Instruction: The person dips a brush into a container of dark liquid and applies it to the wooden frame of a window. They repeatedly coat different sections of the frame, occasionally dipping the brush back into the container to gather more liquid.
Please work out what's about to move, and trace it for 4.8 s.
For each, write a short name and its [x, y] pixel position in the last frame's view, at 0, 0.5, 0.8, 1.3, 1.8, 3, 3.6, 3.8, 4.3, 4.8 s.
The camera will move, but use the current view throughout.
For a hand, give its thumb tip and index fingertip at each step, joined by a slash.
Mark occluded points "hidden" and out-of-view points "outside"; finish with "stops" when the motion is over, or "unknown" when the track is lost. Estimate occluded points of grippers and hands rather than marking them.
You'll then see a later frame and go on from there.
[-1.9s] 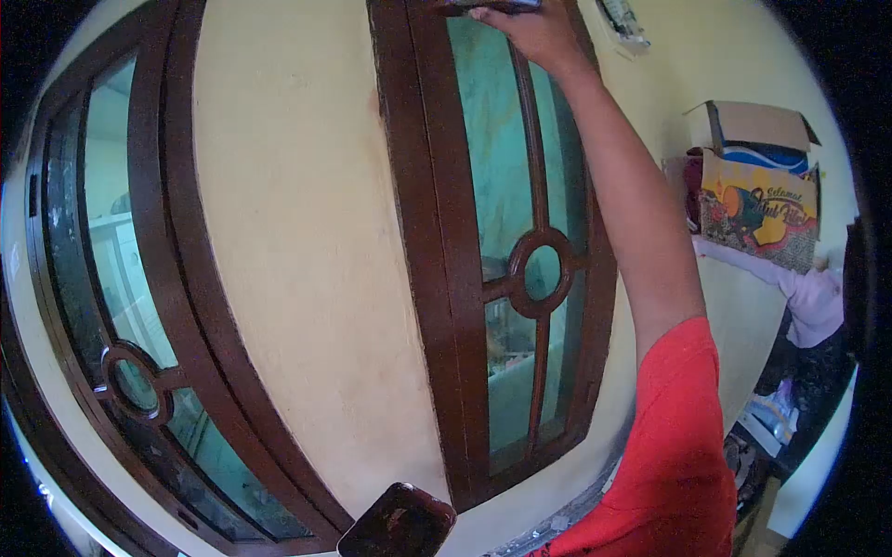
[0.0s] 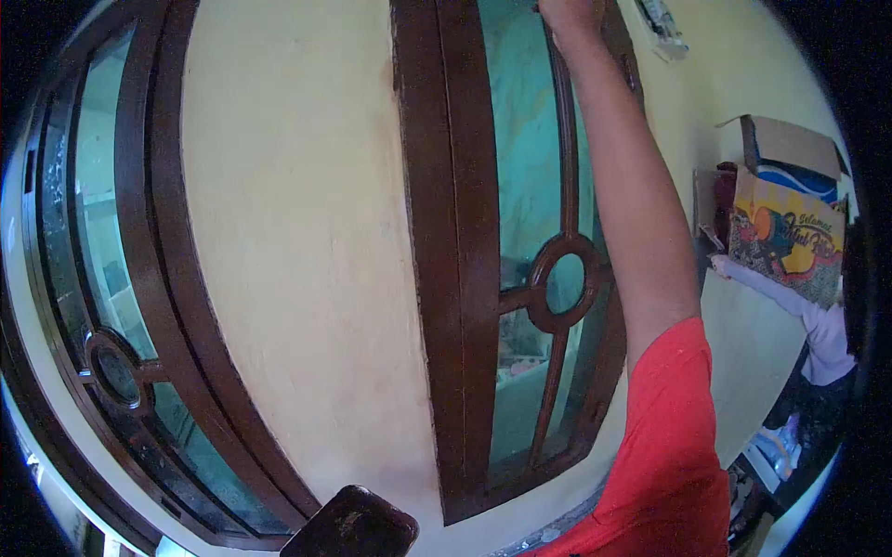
paintbrush with purple handle: hidden hidden hidden hidden [500, 232] [472, 530] outside outside [569, 514] [588, 473]

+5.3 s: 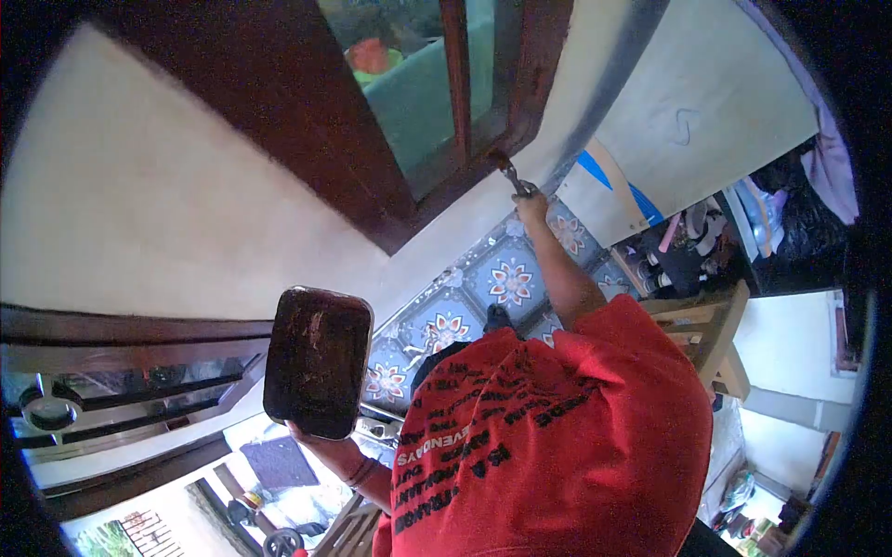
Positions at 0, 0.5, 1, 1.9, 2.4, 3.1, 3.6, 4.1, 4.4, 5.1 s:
paintbrush with purple handle: [516, 180] [475, 211] [423, 256] [507, 192] [542, 157] [555, 110] [488, 167] [399, 318] [379, 325] [375, 346]
rectangular paint container: hidden [298, 402] hidden hidden hidden [323, 366] [339, 350] [362, 337] [366, 344] [374, 359]
right hand: [511, 195]/[519, 180] [472, 231]/[479, 214] [432, 272]/[431, 261] [517, 198]/[511, 199] [544, 163]/[543, 170] [561, 125]/[562, 110] [489, 190]/[492, 175] [418, 320]/[408, 304] [403, 330]/[388, 311] [378, 355]/[358, 337]

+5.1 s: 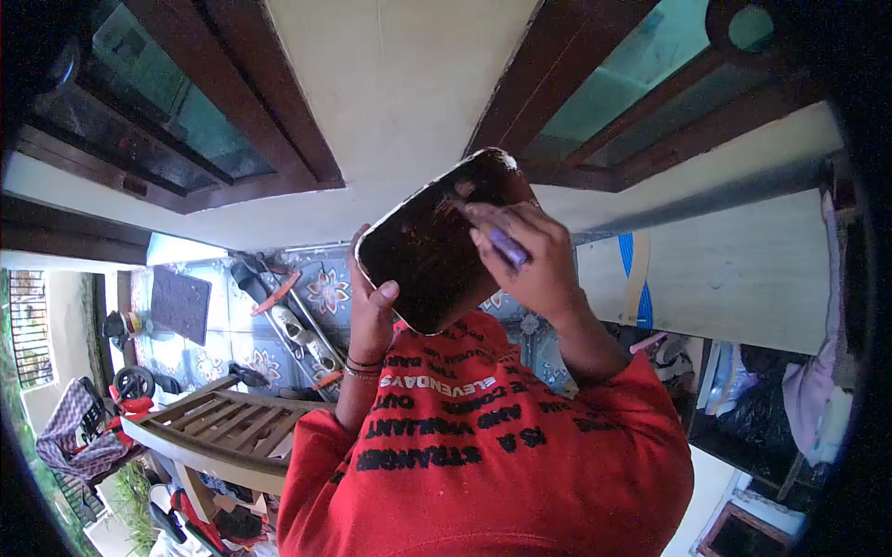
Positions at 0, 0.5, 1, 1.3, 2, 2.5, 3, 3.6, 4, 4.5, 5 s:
paintbrush with purple handle: [485, 227] [509, 216] [470, 225] [493, 196] [448, 214] [457, 206] [480, 203] [785, 117] [773, 68] [778, 74] [764, 116]
rectangular paint container: [443, 242] [437, 240] [439, 249] [422, 238] [406, 234] [411, 229] [427, 221] [423, 212] [419, 214] [414, 217] [411, 220]
left hand: [395, 285]/[373, 230] [392, 279]/[359, 225] [429, 272]/[374, 229] [407, 262]/[360, 234] [385, 259]/[343, 228] [385, 253]/[349, 216] [380, 260]/[347, 214] [368, 251]/[342, 215] [366, 257]/[343, 223] [360, 258]/[337, 225] [357, 257]/[340, 227]
right hand: [478, 236]/[476, 207] [512, 227]/[509, 208] [485, 202]/[473, 210] [531, 185]/[508, 196] [464, 202]/[448, 201] [477, 193]/[462, 197] [493, 197]/[481, 195] [778, 128]/[784, 116] [767, 71]/[779, 62] [779, 81]/[778, 65] [771, 127]/[770, 118]

